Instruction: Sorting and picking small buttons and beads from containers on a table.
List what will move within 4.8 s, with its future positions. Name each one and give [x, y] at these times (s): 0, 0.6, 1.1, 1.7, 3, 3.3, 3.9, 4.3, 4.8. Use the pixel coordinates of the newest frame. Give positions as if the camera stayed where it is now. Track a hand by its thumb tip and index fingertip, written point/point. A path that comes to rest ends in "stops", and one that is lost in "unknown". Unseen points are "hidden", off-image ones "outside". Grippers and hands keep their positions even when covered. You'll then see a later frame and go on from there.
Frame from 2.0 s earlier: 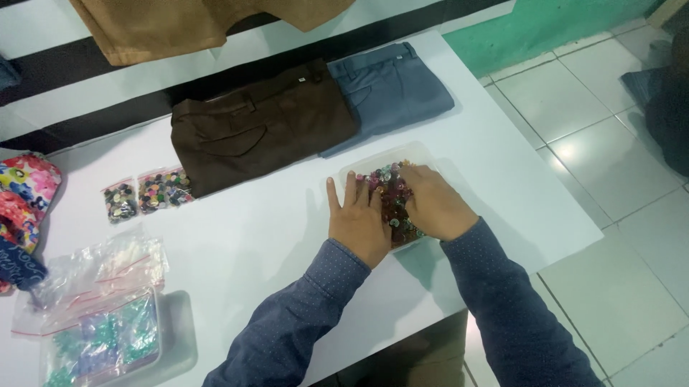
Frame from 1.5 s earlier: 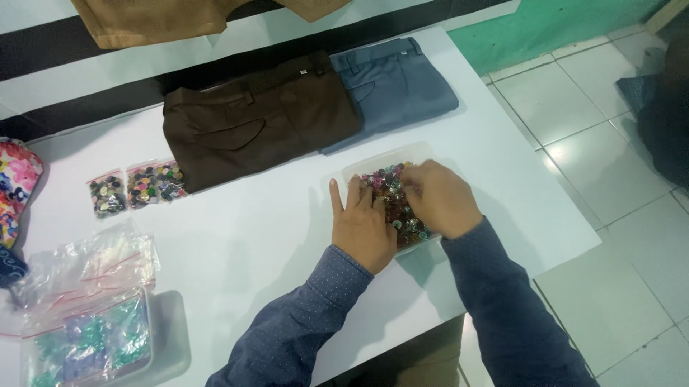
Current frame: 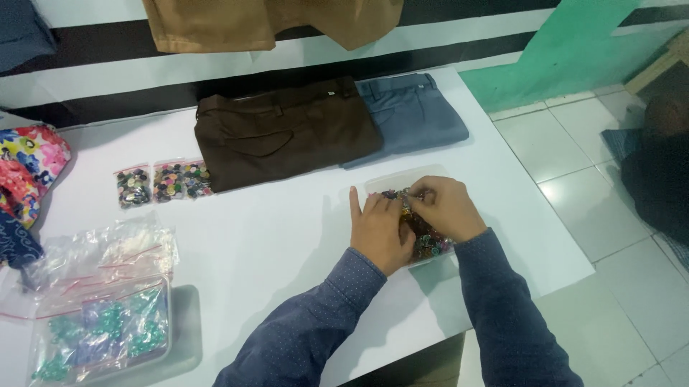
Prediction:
left hand: [406, 230]/[400, 210] [393, 209]/[395, 203] [382, 192]/[383, 185] [382, 194]/[385, 188] [381, 196]/[384, 189] [381, 197]/[384, 188] [383, 195]/[385, 188] [384, 196]/[386, 188] [382, 202]/[388, 193]
right hand: [413, 202]/[407, 194] [420, 198]/[417, 195] [399, 220]/[386, 216] [413, 229]/[402, 223] [390, 220]/[383, 205] [418, 212]/[413, 203] [410, 219]/[407, 216] [401, 212]/[393, 205] [390, 202]/[386, 195]

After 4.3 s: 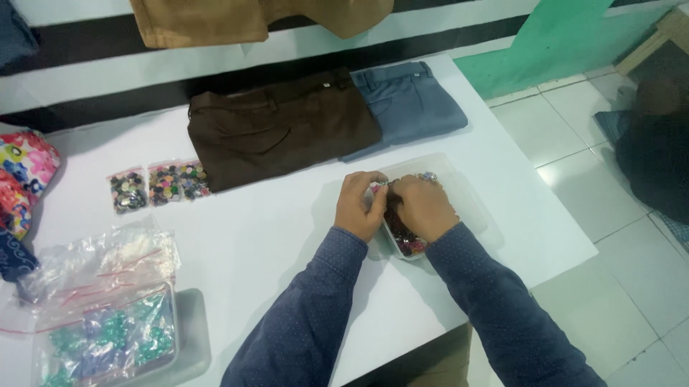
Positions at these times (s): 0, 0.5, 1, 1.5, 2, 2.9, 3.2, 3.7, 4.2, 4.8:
left hand: [384, 186]/[385, 179] [383, 192]/[388, 183] [349, 216]/[355, 207] [282, 235]/[284, 226] [262, 229]/[266, 223] [254, 235]/[256, 223] [248, 237]/[251, 225] [297, 276]/[260, 248] [346, 323]/[337, 287] [397, 234]/[414, 214]
right hand: [401, 202]/[393, 196] [391, 192]/[387, 185] [358, 215]/[351, 209] [296, 235]/[292, 228] [271, 226]/[268, 224] [274, 226]/[268, 221] [283, 225]/[275, 221] [304, 265]/[293, 244] [359, 339]/[342, 303] [427, 219]/[431, 209]

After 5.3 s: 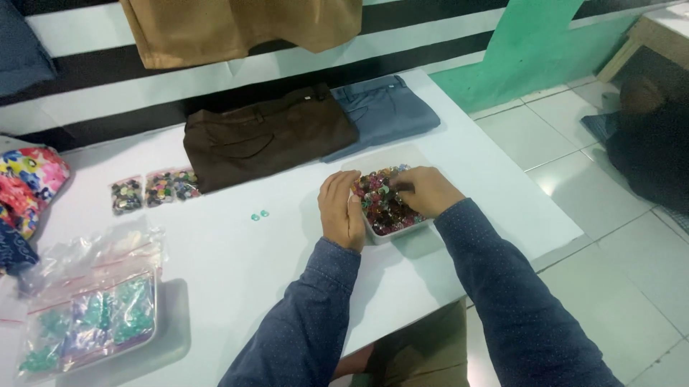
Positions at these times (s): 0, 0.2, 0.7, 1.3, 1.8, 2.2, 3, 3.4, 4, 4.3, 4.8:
left hand: [351, 196]/[359, 174] [349, 196]/[358, 174] [349, 197]/[358, 180] [361, 195]/[366, 180] [376, 196]/[376, 186] [372, 196]/[372, 187] [374, 194]/[374, 187] [372, 195]/[374, 186] [370, 194]/[370, 182] [357, 196]/[357, 185] [268, 225]/[267, 220]
right hand: [401, 191]/[393, 184] [375, 199]/[369, 187] [401, 193]/[399, 189] [384, 184]/[383, 184] [377, 187]/[375, 194] [392, 197]/[392, 198] [379, 195]/[375, 191] [399, 192]/[397, 193] [379, 198]/[370, 189] [360, 194]/[349, 186] [275, 219]/[270, 215]

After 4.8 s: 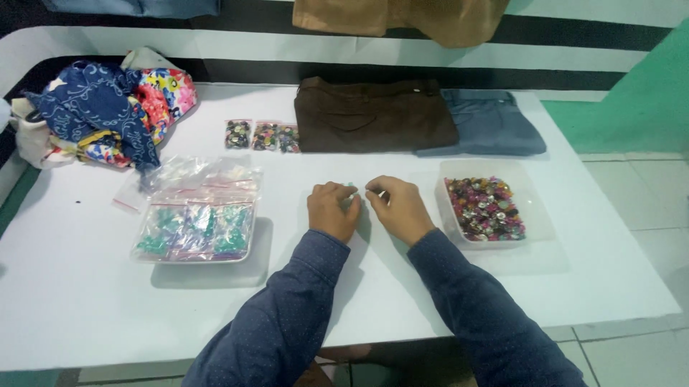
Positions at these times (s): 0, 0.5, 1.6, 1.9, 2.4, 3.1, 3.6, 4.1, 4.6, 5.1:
left hand: [356, 197]/[354, 193] [343, 201]/[338, 193] [345, 198]/[345, 195] [346, 203]/[345, 192] [339, 194]/[338, 195] [381, 206]/[388, 192] [473, 228]/[471, 223] [472, 216]/[473, 197] [492, 231]/[482, 221] [479, 228]/[479, 219]
right hand: [370, 193]/[366, 188] [356, 193]/[356, 191] [355, 196]/[354, 191] [356, 197]/[354, 192] [355, 199]/[353, 193] [392, 199]/[390, 186] [515, 207]/[520, 243] [519, 186]/[496, 202] [537, 192]/[524, 192] [498, 210]/[492, 211]

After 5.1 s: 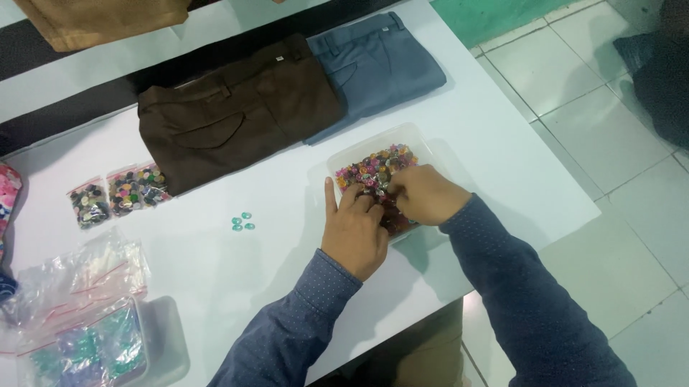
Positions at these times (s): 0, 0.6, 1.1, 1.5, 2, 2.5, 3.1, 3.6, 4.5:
left hand: [379, 229]/[380, 212] [378, 229]/[378, 219] [379, 229]/[378, 220] [380, 209]/[378, 185] [384, 199]/[381, 186] [378, 216]/[377, 204] [376, 193]/[382, 174] [391, 197]/[393, 189] [276, 232]/[274, 224]
right hand: [395, 196]/[393, 193] [405, 186]/[405, 180] [396, 180]/[389, 169] [389, 180]/[390, 177] [381, 186]/[378, 196] [406, 187]/[404, 184] [400, 164]/[403, 159] [408, 193]/[399, 184] [278, 227]/[267, 218]

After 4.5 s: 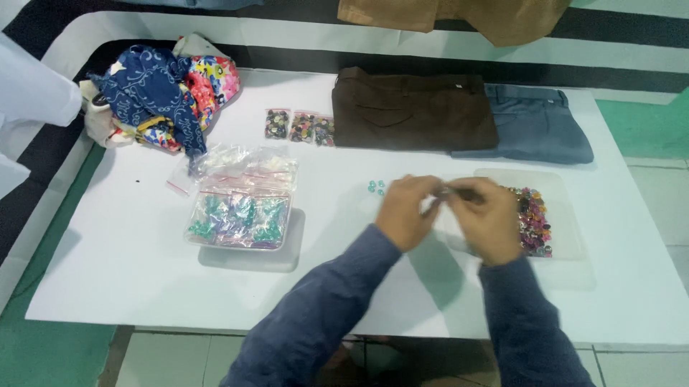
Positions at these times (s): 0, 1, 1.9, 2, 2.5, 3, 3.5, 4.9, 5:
teal translucent button: hidden [379, 201] [391, 201] [391, 201] stops
left hand: [436, 202]/[443, 194] [372, 205]/[370, 196] [374, 201]/[373, 197] [373, 201]/[371, 196] [414, 229]/[413, 215] [517, 217]/[531, 209] [507, 220]/[515, 216] [488, 208]/[501, 202] [491, 208]/[503, 202]
right hand: [448, 197]/[445, 185] [382, 207]/[383, 203] [397, 203]/[392, 196] [395, 203]/[394, 193] [432, 237]/[426, 223] [518, 230]/[536, 200] [534, 253]/[521, 257] [529, 216]/[527, 212] [541, 212]/[534, 210]

